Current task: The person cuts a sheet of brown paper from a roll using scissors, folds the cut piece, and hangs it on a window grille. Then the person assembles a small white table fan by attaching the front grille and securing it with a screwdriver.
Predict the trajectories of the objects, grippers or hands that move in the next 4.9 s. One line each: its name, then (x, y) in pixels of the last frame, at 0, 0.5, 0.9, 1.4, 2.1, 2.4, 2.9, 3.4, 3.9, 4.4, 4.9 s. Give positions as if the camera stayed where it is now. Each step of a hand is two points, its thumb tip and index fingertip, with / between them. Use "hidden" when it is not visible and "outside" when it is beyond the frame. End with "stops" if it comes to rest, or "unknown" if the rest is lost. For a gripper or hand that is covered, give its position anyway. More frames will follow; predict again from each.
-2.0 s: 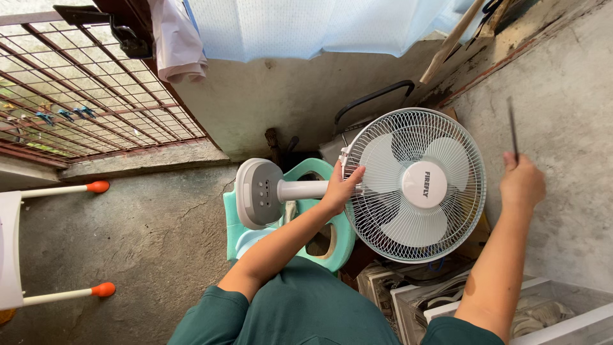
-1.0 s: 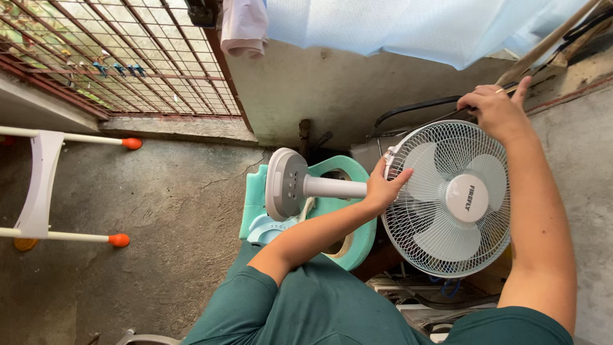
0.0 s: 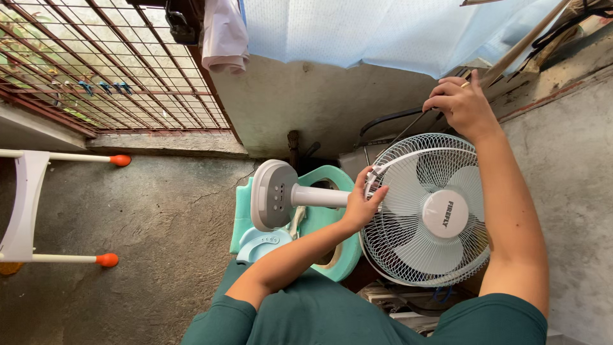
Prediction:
white table fan: (395, 206) (392, 199) (391, 202) (388, 200) (381, 196) (373, 193) (355, 209) (308, 230) (285, 236) (294, 221) (294, 217)
round wire front grille with Firefly logo: (443, 212) (437, 202) (437, 207) (434, 206) (421, 198) (410, 191) (378, 200) (320, 221) (293, 232) (295, 218) (521, 197)
long black-handled screwdriver: (429, 109) (439, 120) (436, 124) (446, 137) (501, 155) (515, 178) (482, 178) (409, 205) (362, 224) (380, 239) (570, 284)
white plastic grille retaining ring: (431, 217) (432, 203) (433, 209) (430, 222) (425, 216) (414, 205) (386, 221) (335, 243) (316, 241) (301, 223) (310, 210)
left hand: (386, 190)/(373, 168) (371, 190)/(365, 172) (371, 196)/(368, 181) (366, 201)/(367, 189) (350, 193)/(346, 175) (338, 187)/(324, 169) (305, 193)/(305, 181) (265, 206)/(269, 193) (257, 210)/(261, 200) (252, 202)/(262, 197) (253, 199)/(262, 194)
right hand: (433, 107)/(426, 109) (443, 114)/(436, 120) (435, 120)/(429, 128) (449, 129)/(438, 139) (490, 171)/(503, 156) (497, 186)/(498, 176) (462, 200)/(466, 187) (391, 223)/(399, 211) (346, 232)/(352, 218) (370, 235)/(371, 230) (540, 264)/(560, 267)

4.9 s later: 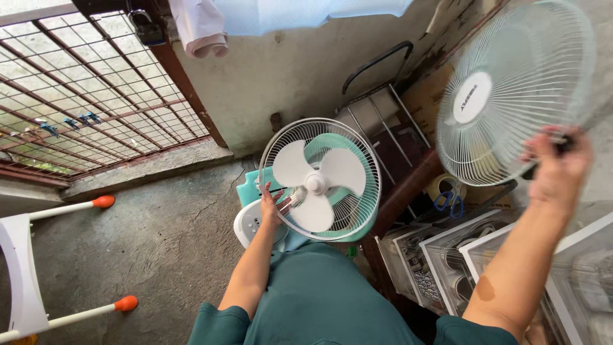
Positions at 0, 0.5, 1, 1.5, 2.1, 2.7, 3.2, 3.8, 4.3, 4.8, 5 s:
white table fan: (306, 190) (305, 191) (307, 191) (310, 193) (359, 162) (396, 166) (400, 168) (394, 172) (403, 172) (401, 173) (405, 169)
round wire front grille with Firefly logo: (498, 96) (413, 125) (394, 125) (389, 124) stops
long black-handled screwdriver: (556, 147) (389, 141) (380, 151) (381, 151) (484, 104) (511, 131) (498, 141) (493, 155) (489, 159) (485, 163) (497, 148)
white plastic grille retaining ring: (319, 179) (316, 183) (321, 185) (324, 184) (397, 150) (427, 159) (431, 163) (430, 169) (435, 171) (433, 171) (439, 164)
left hand: (264, 186)/(269, 180) (264, 186)/(271, 182) (267, 187)/(274, 185) (266, 188)/(273, 184) (305, 152)/(313, 146) (355, 146)/(359, 144) (377, 145)/(375, 140) (376, 141)/(376, 145) (388, 136)/(380, 125) (392, 137)/(385, 126) (388, 136)/(379, 125)
right hand: (529, 141)/(544, 137) (388, 144)/(391, 140) (378, 153)/(377, 149) (373, 161)/(373, 154) (473, 127)/(481, 120) (498, 149)/(503, 146) (484, 162)/(492, 159) (482, 174)/(489, 171) (477, 175)/(482, 170) (473, 176)/(478, 171) (483, 165)/(492, 159)

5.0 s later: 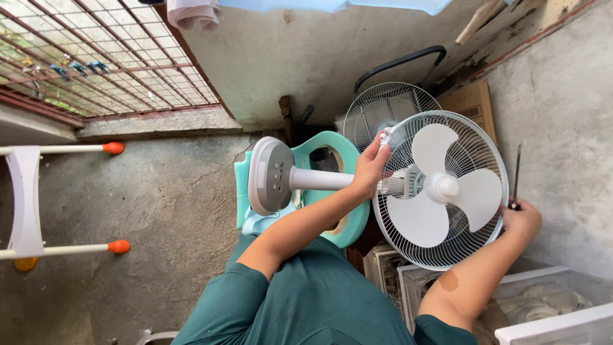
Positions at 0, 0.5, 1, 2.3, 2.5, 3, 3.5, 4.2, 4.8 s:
white table fan: (402, 186) (412, 183) (422, 164) (395, 146) (391, 153) (388, 174) (436, 178) (430, 192) (418, 182)
long black-handled screwdriver: (516, 187) (524, 164) (538, 114) (560, 126) (493, 147) outside outside (608, 127) (535, 134)
white plastic grille retaining ring: (441, 191) (446, 182) (450, 152) (399, 134) (395, 144) (421, 152) (500, 144) (462, 172) (441, 158)
left hand: (387, 148)/(383, 132) (386, 152)/(397, 143) (376, 127)/(399, 128) (335, 180)/(355, 128) (319, 189)/(347, 137) (306, 204)/(343, 155) (353, 193)/(398, 149) (379, 186)/(403, 150) (375, 169)/(385, 129)
right hand: (495, 202)/(507, 197) (509, 181)/(522, 176) (522, 137)/(534, 132) (528, 123)/(528, 113) (482, 137)/(488, 126) (579, 121)/(577, 102) outside (571, 149)/(584, 142) (509, 149)/(520, 142)

